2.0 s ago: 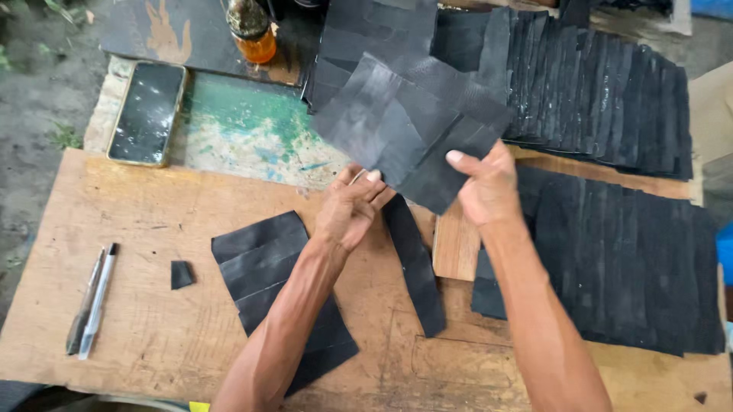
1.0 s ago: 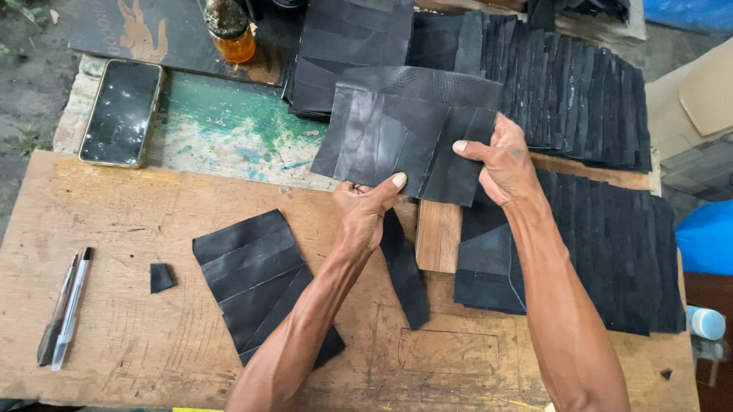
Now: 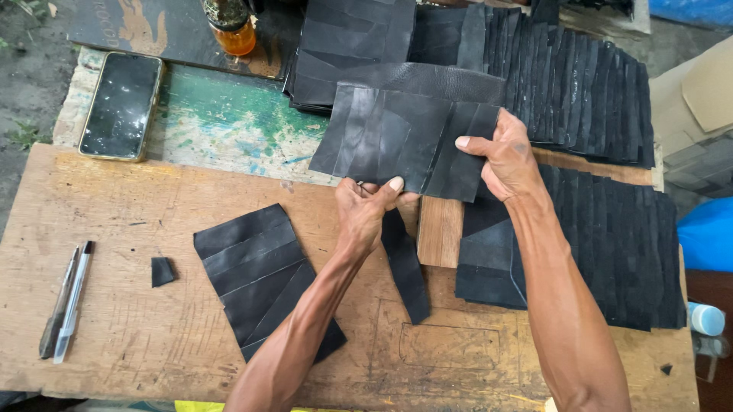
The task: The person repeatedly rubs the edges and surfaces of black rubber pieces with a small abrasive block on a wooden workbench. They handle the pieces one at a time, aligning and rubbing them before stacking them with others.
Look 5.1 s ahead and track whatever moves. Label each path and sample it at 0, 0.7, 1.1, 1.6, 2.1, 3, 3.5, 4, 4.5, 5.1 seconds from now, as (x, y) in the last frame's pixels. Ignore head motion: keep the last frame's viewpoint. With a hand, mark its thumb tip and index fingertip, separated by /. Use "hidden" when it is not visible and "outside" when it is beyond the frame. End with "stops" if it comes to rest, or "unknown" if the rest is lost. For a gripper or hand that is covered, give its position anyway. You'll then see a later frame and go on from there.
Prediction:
black patchwork rubber panel with curved textured band: (408, 130) (364, 58) (352, 39) (334, 60) (334, 60) hidden hidden hidden hidden hidden
black patchwork rubber panel with diagonal seams: (263, 282) (263, 282) (263, 282) (247, 322) (215, 324) (249, 282) (270, 273) stops
narrow black rubber strip: (405, 265) (405, 265) (405, 265) (394, 254) (387, 258) (377, 232) (378, 239) (378, 241) stops
left hand: (395, 180)/(380, 182) (318, 217)/(305, 183) (274, 269)/(266, 245) (283, 330)/(224, 313) (241, 370)/(222, 348) (324, 312)/(293, 282) (346, 314)/(306, 278) stops
right hand: (457, 143)/(462, 107) (391, 111)/(387, 107) (363, 94)/(366, 100) (397, 296)/(410, 248) (387, 297)/(383, 275) (373, 288)/(368, 247) (372, 295)/(367, 249) (374, 299)/(368, 251) (373, 306)/(368, 250) (364, 308)/(363, 248)

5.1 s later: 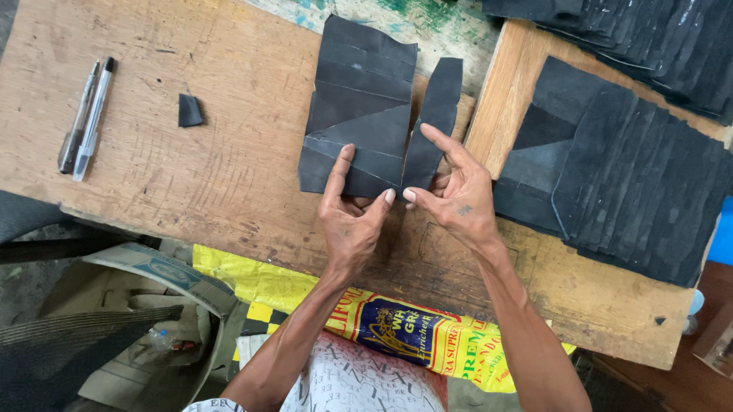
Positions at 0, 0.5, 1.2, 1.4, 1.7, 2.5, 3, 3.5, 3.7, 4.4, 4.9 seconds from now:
black patchwork rubber panel with diagonal seams: (359, 109) (361, 108) (365, 112) (366, 112) (369, 114) (372, 116) (374, 116) (364, 118) (333, 138) stops
narrow black rubber strip: (434, 126) (432, 123) (435, 133) (434, 134) (434, 136) (444, 136) (445, 136) (432, 140) (405, 144) (404, 144) (396, 144)
left hand: (389, 191)/(350, 144) (391, 184)/(350, 148) (390, 177)/(358, 150) (390, 178)/(359, 151) (394, 178)/(370, 157) (396, 171)/(370, 156) (398, 172)/(371, 158) (388, 173)/(361, 164) (379, 230)/(344, 191) (363, 191)/(360, 160) (363, 189)/(365, 161)
right hand: (405, 191)/(422, 127) (401, 192)/(421, 127) (410, 182)/(424, 137) (409, 183)/(422, 137) (414, 181)/(426, 138) (416, 175)/(431, 143) (416, 177)/(432, 145) (404, 178)/(418, 146) (389, 192)/(396, 158) (394, 183)/(399, 152) (391, 183)/(393, 153)

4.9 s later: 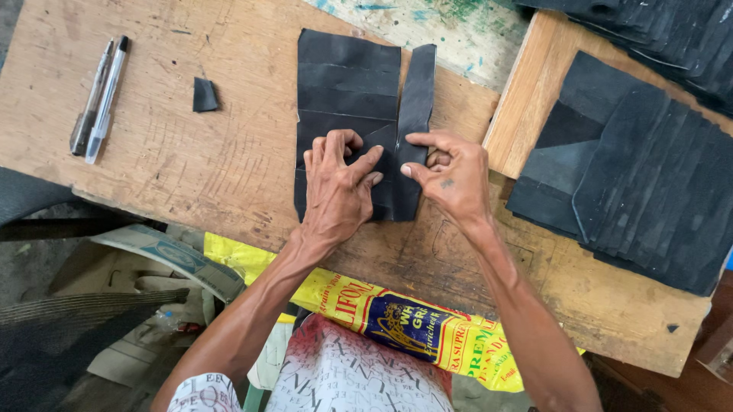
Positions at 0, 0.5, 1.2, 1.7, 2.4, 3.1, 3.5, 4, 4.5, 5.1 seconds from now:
black patchwork rubber panel with diagonal seams: (347, 122) (347, 122) (345, 122) (345, 124) (347, 123) (344, 124) (348, 137) (344, 142) (343, 151) (346, 163)
narrow black rubber strip: (413, 130) (414, 128) (412, 130) (413, 131) (413, 131) (411, 131) (411, 129) (415, 141) (411, 149) (417, 156)
left hand: (376, 177)/(380, 148) (376, 178)/(388, 149) (372, 178)/(390, 147) (372, 185)/(387, 141) (373, 185)/(391, 140) (373, 184)/(394, 138) (380, 110)/(399, 43) (383, 108)/(417, 45) (370, 123)/(391, 103) (376, 129)/(398, 112)
right hand: (406, 171)/(409, 140) (403, 163)/(409, 133) (403, 147)/(407, 116) (407, 139)/(415, 113) (407, 138)/(416, 113) (405, 135)/(416, 112) (404, 138)/(414, 114) (413, 148)/(428, 122) (407, 156)/(418, 126) (410, 146)/(421, 113)

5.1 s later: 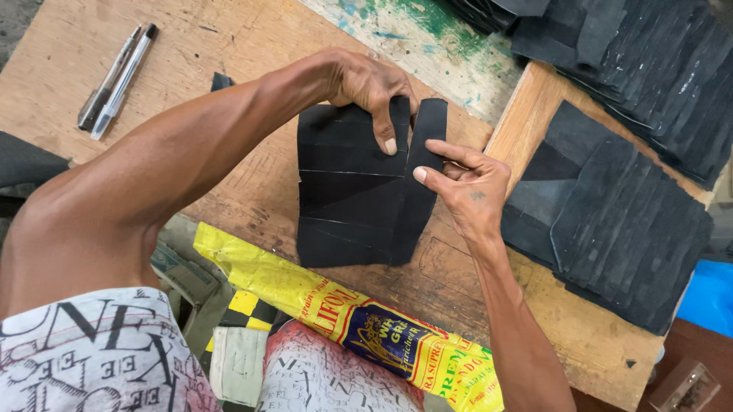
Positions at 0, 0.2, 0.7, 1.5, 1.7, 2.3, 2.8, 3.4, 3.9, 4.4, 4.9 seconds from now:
black patchwork rubber panel with diagonal seams: (353, 183) (352, 184) (354, 186) (359, 195) (358, 197) (360, 203) (361, 208) (361, 210) stops
narrow black rubber strip: (421, 183) (421, 183) (422, 187) (423, 196) (422, 198) (425, 204) (425, 209) (425, 212) stops
left hand: (387, 154)/(406, 141) (385, 154)/(404, 141) (388, 157)/(405, 144) (396, 158)/(419, 134) (396, 159)/(423, 136) (398, 156)/(425, 130) (402, 152)/(428, 121) (404, 147)/(427, 117) (413, 142)/(424, 116) stops
right hand: (416, 173)/(430, 144) (416, 173)/(428, 145) (416, 178)/(426, 147) (423, 170)/(434, 143) (419, 171)/(430, 146) (423, 166)/(434, 140) (428, 164)/(440, 139) (433, 157)/(447, 138) (437, 148)/(450, 133) stops

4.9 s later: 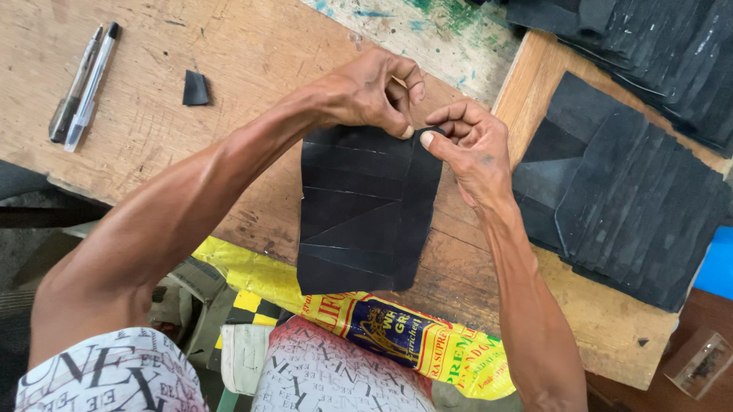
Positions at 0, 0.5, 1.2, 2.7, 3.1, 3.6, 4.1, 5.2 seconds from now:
black patchwork rubber panel with diagonal seams: (353, 208) (352, 210) (353, 210) (342, 151) (342, 153) (325, 140) (336, 135) (336, 129)
narrow black rubber strip: (418, 208) (417, 209) (418, 207) (404, 154) (400, 155) (385, 151) (390, 149) (390, 143)
small black abrasive block: (196, 89) (196, 89) (196, 89) (196, 89) (196, 89) (200, 75) hidden hidden
left hand: (399, 133)/(411, 105) (400, 145)/(415, 110) (397, 155)/(413, 118) (374, 230)/(376, 179) (371, 228)/(373, 176) (213, 77)/(188, 75) (372, 162)/(350, 174) (373, 152)/(355, 160)
right hand: (425, 138)/(433, 119) (419, 151)/(437, 107) (421, 155)/(443, 112) (399, 210)/(434, 146) (395, 223)/(429, 164) (377, 210)/(411, 162) (390, 177)/(392, 172) (384, 179)/(389, 174)

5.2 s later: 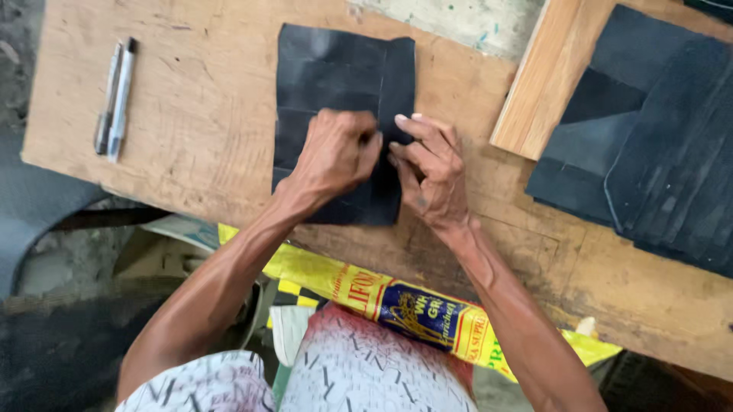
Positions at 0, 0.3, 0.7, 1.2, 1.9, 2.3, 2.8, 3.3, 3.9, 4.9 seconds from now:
black patchwork rubber panel with diagonal seams: (334, 117) (333, 115) (332, 124) (332, 120) (328, 137) (359, 167) (378, 187) (372, 204) stops
narrow black rubber strip: (395, 124) (392, 125) (390, 140) (391, 138) (391, 141) (381, 95) (357, 122) (372, 140) (381, 136) (381, 139)
left hand: (378, 136)/(360, 146) (375, 150)/(361, 155) (375, 147)/(362, 150) (372, 146)/(363, 149) (315, 186)/(307, 181) (332, 226)/(327, 225) (327, 176)/(319, 188) (330, 218)/(314, 234) (333, 179)/(326, 189) (336, 200)/(325, 212)
right hand: (393, 164)/(397, 158) (393, 164)/(394, 153) (391, 163)/(393, 154) (392, 165)/(392, 153) (396, 160)/(395, 144) (381, 120)/(370, 65) (362, 155)/(354, 146) (356, 179)/(357, 157) (356, 184)/(355, 168) (358, 182)/(355, 165)

